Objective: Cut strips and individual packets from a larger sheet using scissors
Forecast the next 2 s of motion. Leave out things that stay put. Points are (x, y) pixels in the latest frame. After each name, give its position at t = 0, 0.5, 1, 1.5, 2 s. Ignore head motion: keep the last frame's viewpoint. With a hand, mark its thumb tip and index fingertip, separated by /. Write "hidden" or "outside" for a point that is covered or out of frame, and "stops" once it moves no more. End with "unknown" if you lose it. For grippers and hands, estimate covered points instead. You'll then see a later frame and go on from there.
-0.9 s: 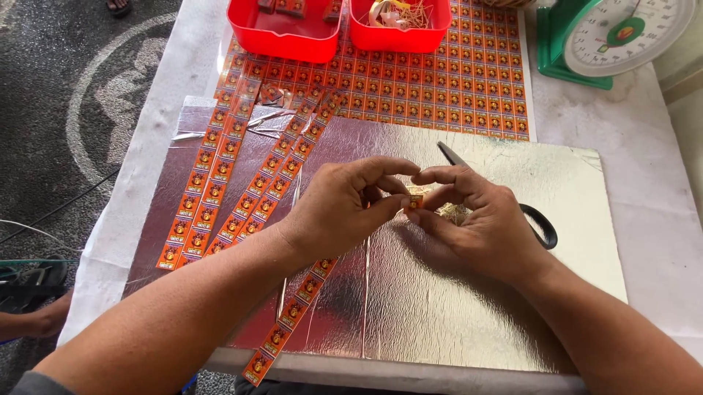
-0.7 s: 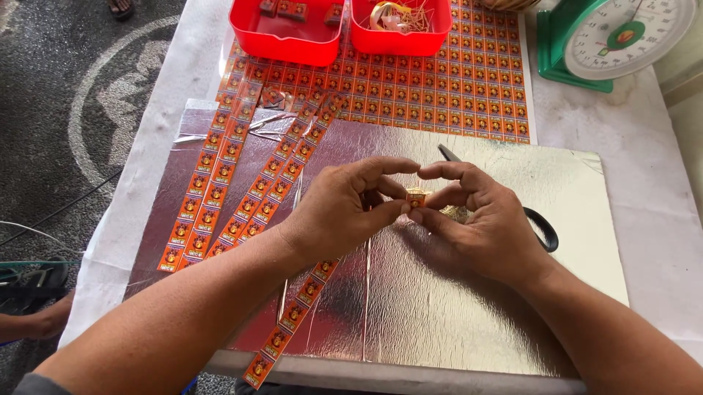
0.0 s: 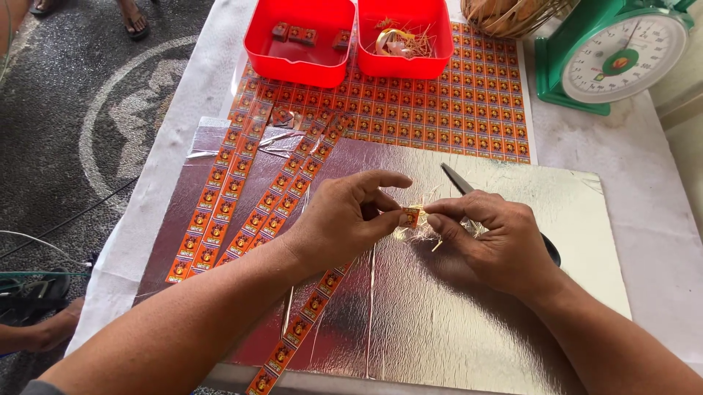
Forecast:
small orange packet: (409, 217) (399, 207) (277, 107) hidden hidden
left hand: (406, 217)/(411, 187) (394, 209)/(403, 181) (274, 107)/(276, 100) (312, 140)/(310, 127) (344, 147)/(345, 132)
right hand: (426, 217)/(426, 206) (435, 214)/(431, 205) (440, 222)/(440, 211) (446, 220)/(444, 210) (449, 216)/(449, 205)

